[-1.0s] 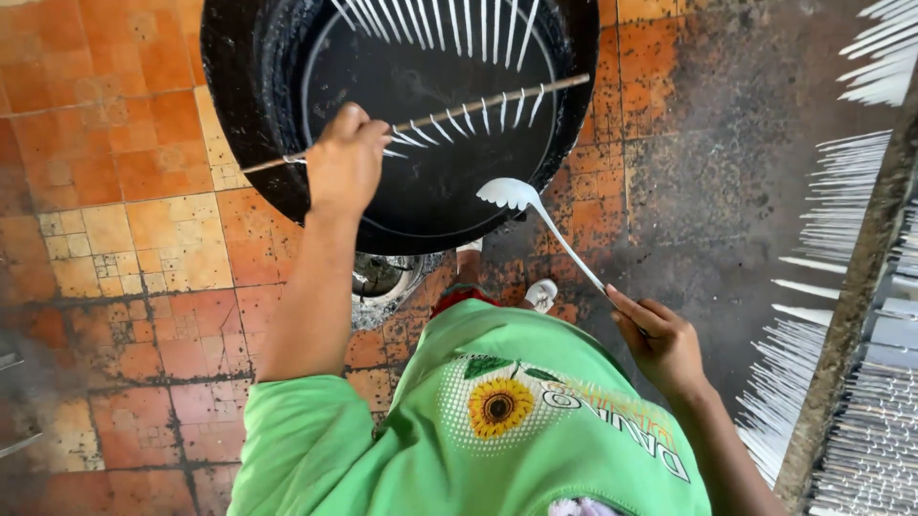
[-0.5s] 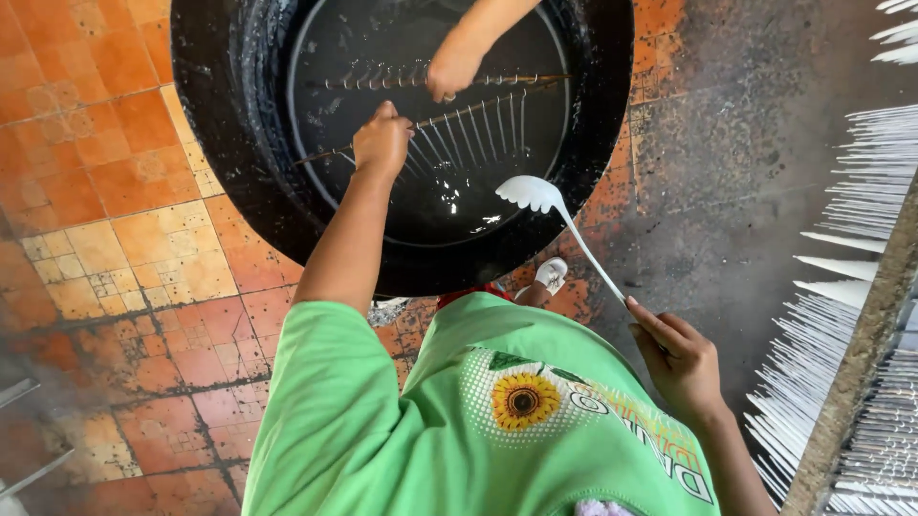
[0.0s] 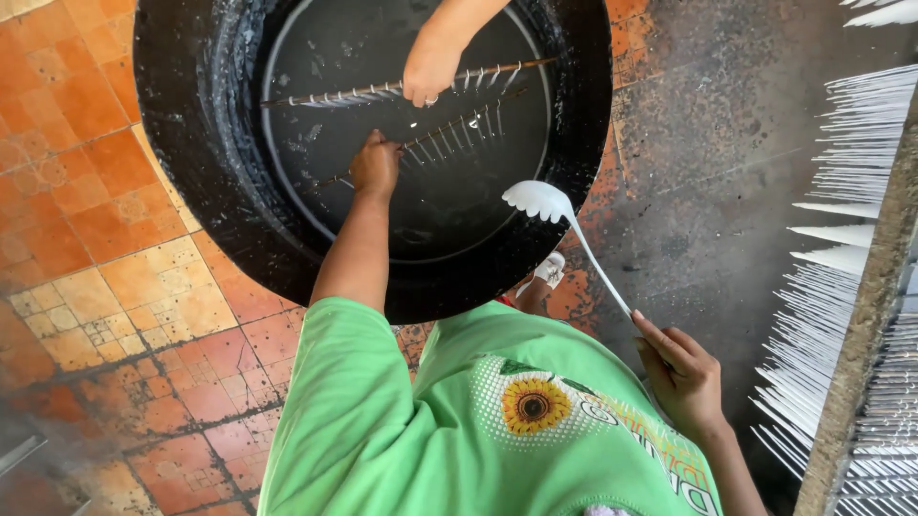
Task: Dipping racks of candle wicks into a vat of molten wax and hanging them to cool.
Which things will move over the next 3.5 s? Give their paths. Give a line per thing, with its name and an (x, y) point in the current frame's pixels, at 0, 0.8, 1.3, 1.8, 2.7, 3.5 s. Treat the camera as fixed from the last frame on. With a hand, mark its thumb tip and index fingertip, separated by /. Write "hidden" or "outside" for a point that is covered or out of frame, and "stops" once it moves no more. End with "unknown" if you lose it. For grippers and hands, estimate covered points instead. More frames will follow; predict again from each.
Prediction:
wooden rod with hanging white candle wicks: (416, 145) (414, 115) (402, 94) (391, 99) (340, 197) (458, 305)
white wax-coated pasta spoon: (574, 222) (559, 208) (547, 196) (563, 212) (738, 340) (834, 309)
left hand: (398, 153)/(400, 151) (389, 127)/(396, 122) (384, 101)/(390, 102) (377, 114)/(381, 113) (263, 225)/(261, 248) (407, 323)/(400, 338)
right hand: (642, 343)/(640, 317) (605, 335)/(606, 312) (588, 319)/(590, 292) (614, 341)/(615, 316) (732, 454)/(721, 428) (761, 425)/(795, 394)

